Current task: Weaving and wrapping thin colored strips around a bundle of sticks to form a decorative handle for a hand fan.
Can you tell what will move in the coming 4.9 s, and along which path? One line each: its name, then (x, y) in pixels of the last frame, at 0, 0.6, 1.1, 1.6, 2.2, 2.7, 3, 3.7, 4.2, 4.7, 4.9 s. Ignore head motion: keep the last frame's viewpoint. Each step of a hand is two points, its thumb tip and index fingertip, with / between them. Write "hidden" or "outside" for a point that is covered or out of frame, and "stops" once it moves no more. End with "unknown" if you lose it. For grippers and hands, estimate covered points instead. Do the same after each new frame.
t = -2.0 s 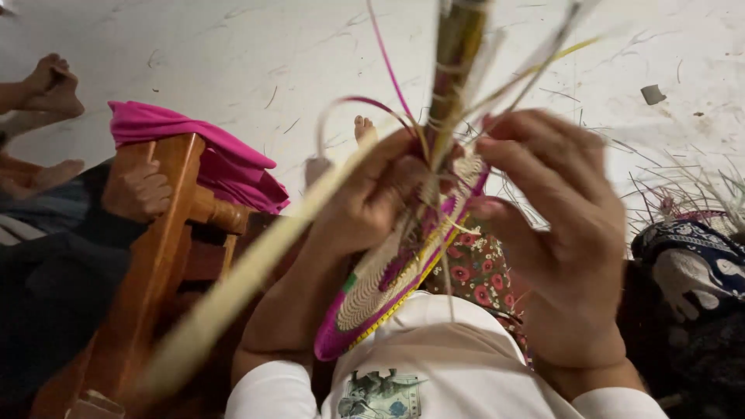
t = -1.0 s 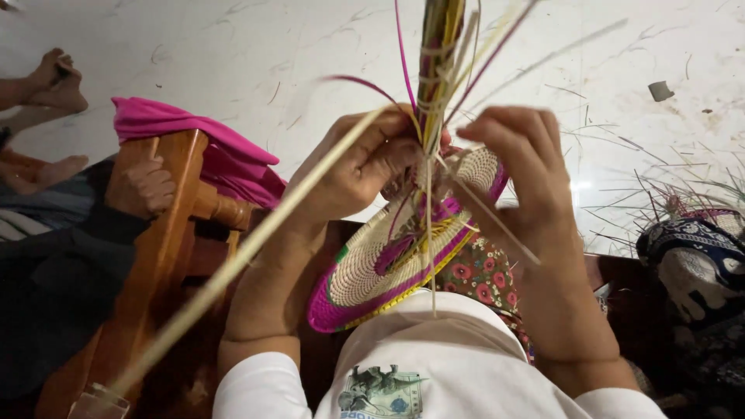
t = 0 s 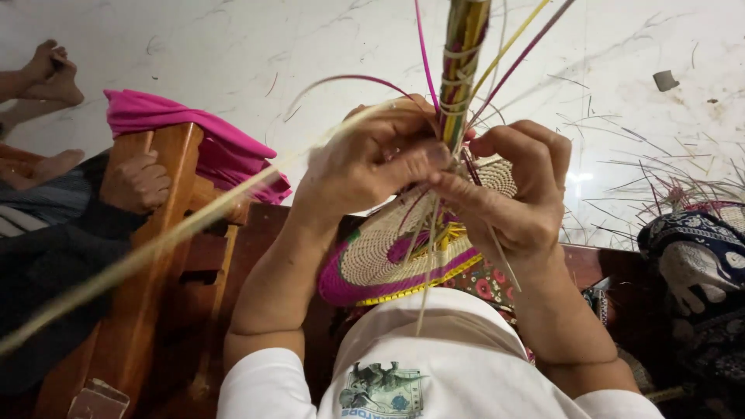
woven hand fan with stick-bundle handle and colored strips: (433, 209) (434, 201) (436, 196) (440, 186) (431, 183) (432, 183) (435, 184) (419, 186) (422, 183) (422, 183) (405, 171)
left hand: (448, 161)/(453, 145) (439, 150)/(447, 123) (427, 144)/(439, 135) (439, 142)/(448, 129) (411, 133)/(407, 116) (422, 142)/(414, 133) (432, 138)/(425, 145) (415, 124)/(416, 130) (427, 118)/(405, 155) (423, 129)/(419, 128) (393, 119)/(398, 121)
right hand: (431, 182)/(437, 181) (452, 146)/(462, 145) (434, 153)/(435, 154) (458, 167)/(456, 149) (424, 153)/(445, 102) (418, 133)/(440, 106) (425, 129)/(442, 105) (423, 154)/(418, 140) (422, 137)/(424, 132) (434, 106)/(438, 97) (434, 128)/(435, 119)

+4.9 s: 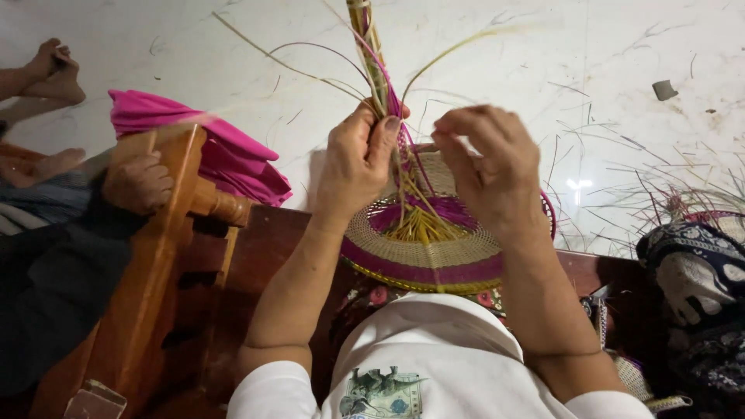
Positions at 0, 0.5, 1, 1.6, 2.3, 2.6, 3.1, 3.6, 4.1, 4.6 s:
woven hand fan with stick-bundle handle and colored strips: (407, 177) (411, 179) (412, 179) (420, 182) stops
left hand: (396, 126)/(401, 128) (400, 127)/(394, 111) (393, 121)/(401, 118) (412, 127)/(429, 117) (409, 149)/(421, 126) (411, 145)/(413, 131) (405, 142)/(413, 132) (413, 134)/(414, 135) (408, 136)/(405, 135) (409, 138)/(411, 129)
right hand: (436, 135)/(438, 126) (433, 149)/(427, 145) (427, 157)/(423, 154) (466, 137)/(462, 104) (424, 125)/(427, 115) (423, 166)/(422, 114) (415, 149)/(413, 140) (420, 148)/(419, 144) (419, 129)/(426, 119) (414, 134)/(416, 114)

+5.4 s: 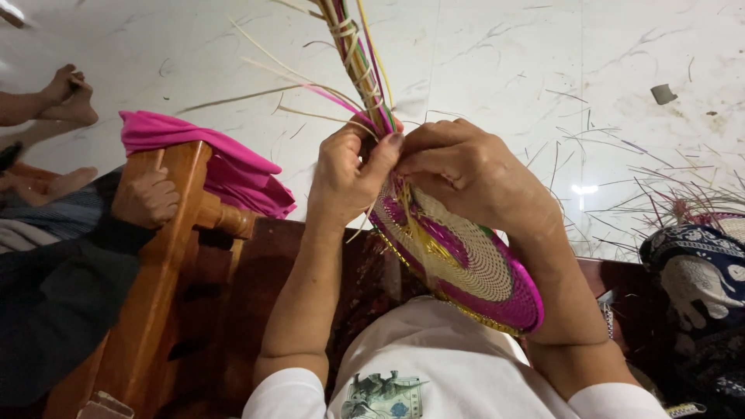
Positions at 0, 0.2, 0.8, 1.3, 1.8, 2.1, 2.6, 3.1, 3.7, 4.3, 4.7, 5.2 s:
woven hand fan with stick-bundle handle and colored strips: (404, 192) (402, 191) (407, 187) (383, 151) (403, 192) (406, 195) (387, 194) (403, 190) (412, 200) (409, 203) (413, 199) (419, 193)
left hand: (395, 139)/(399, 139) (392, 141)/(390, 152) (397, 140)/(401, 129) (357, 116)/(353, 63) (381, 155)/(396, 133) (396, 177)/(408, 174) (363, 157)/(370, 134) (376, 150)/(391, 124) (384, 150)/(399, 136) (392, 146)/(403, 132) (401, 159)/(412, 138) (422, 162)/(426, 139)
right hand: (416, 182)/(402, 175) (412, 165)/(411, 141) (432, 146)/(418, 137) (445, 119)/(433, 84) (410, 139)/(413, 142) (406, 83)/(408, 89) (385, 178)/(391, 127) (383, 179)/(403, 121) (393, 153)/(392, 149) (394, 168)/(395, 169) (404, 172)/(408, 160) (434, 118)/(434, 105)

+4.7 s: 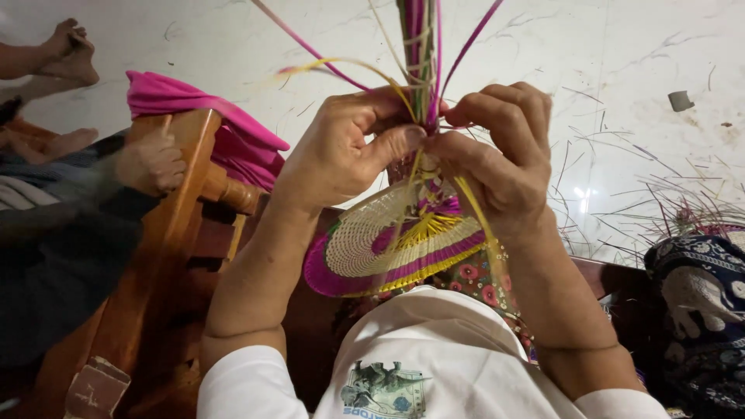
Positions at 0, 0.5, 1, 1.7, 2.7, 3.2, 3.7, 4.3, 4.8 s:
left hand: (422, 140)/(435, 119) (441, 146)/(448, 122) (426, 128)/(435, 123) (442, 140)/(449, 126) (420, 127)/(440, 118) (430, 138)/(446, 118) (440, 150)/(455, 129) (431, 140)/(441, 128) (436, 142)/(441, 132)
right hand: (423, 155)/(428, 142) (462, 99)/(464, 84) (431, 150)/(431, 154) (444, 101)/(449, 109) (491, 254)/(466, 232) (465, 153)/(471, 120) (455, 131)/(465, 110) (434, 159)/(440, 148) (445, 186)/(445, 167)

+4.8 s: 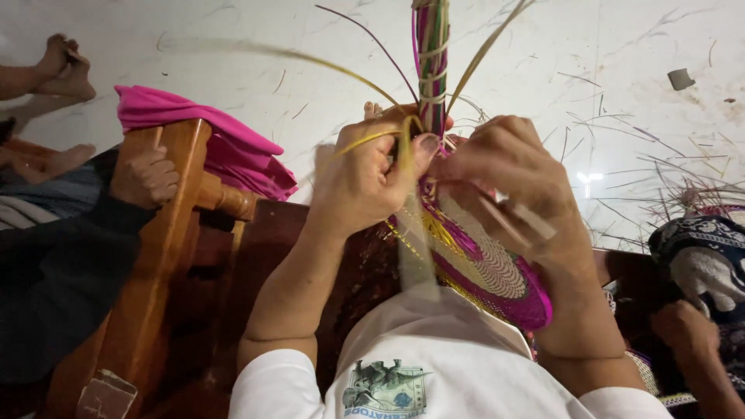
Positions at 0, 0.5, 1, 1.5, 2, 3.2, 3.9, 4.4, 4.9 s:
woven hand fan with stick-bundle handle and colored strips: (427, 189) (442, 192) (433, 186) (426, 179) (431, 180) (416, 181) (416, 183) (416, 179) (396, 184)
left hand: (430, 144)/(435, 133) (443, 158)/(441, 144) (431, 154)/(436, 152) (425, 134)/(435, 133) (437, 154)/(437, 156) (414, 139)/(428, 124) (403, 142)/(404, 146) (406, 138)/(416, 132) (389, 126)/(394, 123)
right hand: (440, 188)/(439, 169) (446, 118)/(441, 121) (439, 127)/(458, 103) (457, 122)/(477, 150) (459, 108)/(478, 140) (422, 162)/(414, 151) (420, 143)/(422, 140) (421, 147)/(436, 141) (406, 185)/(401, 157)

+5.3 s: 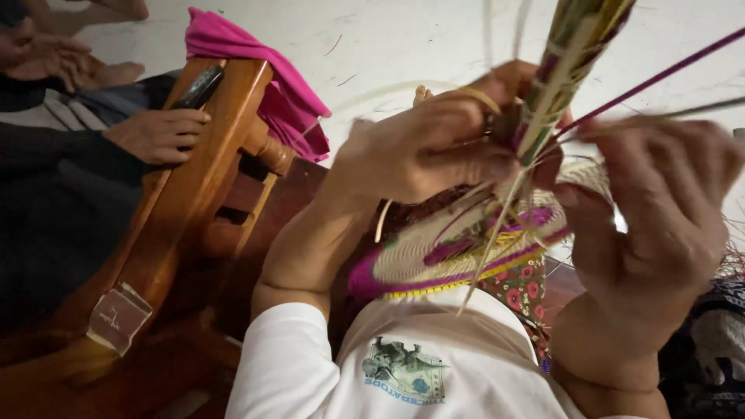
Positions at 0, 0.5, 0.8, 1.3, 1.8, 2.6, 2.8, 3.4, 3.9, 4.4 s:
woven hand fan with stick-bundle handle and colored strips: (506, 198) (499, 178) (499, 193) (489, 183) (501, 180) (486, 179) (495, 183) (494, 186) (498, 197) (506, 189)
left hand: (512, 174)/(516, 171) (517, 138)/(541, 85) (515, 173)/(546, 147) (494, 142)/(520, 113) (505, 148)/(518, 133) (501, 133)/(513, 115) (498, 143)/(494, 122) (501, 144)/(515, 139) (503, 174)/(501, 170) (503, 150)/(517, 144)
right hand: (547, 174)/(579, 129) (589, 75)/(582, 90) (639, 8)/(636, 10) (487, 163)/(531, 130) (516, 104)/(537, 114) (485, 186)/(482, 175) (535, 172)/(541, 158) (519, 165)/(524, 149) (537, 101)/(546, 106) (523, 119)/(514, 117)

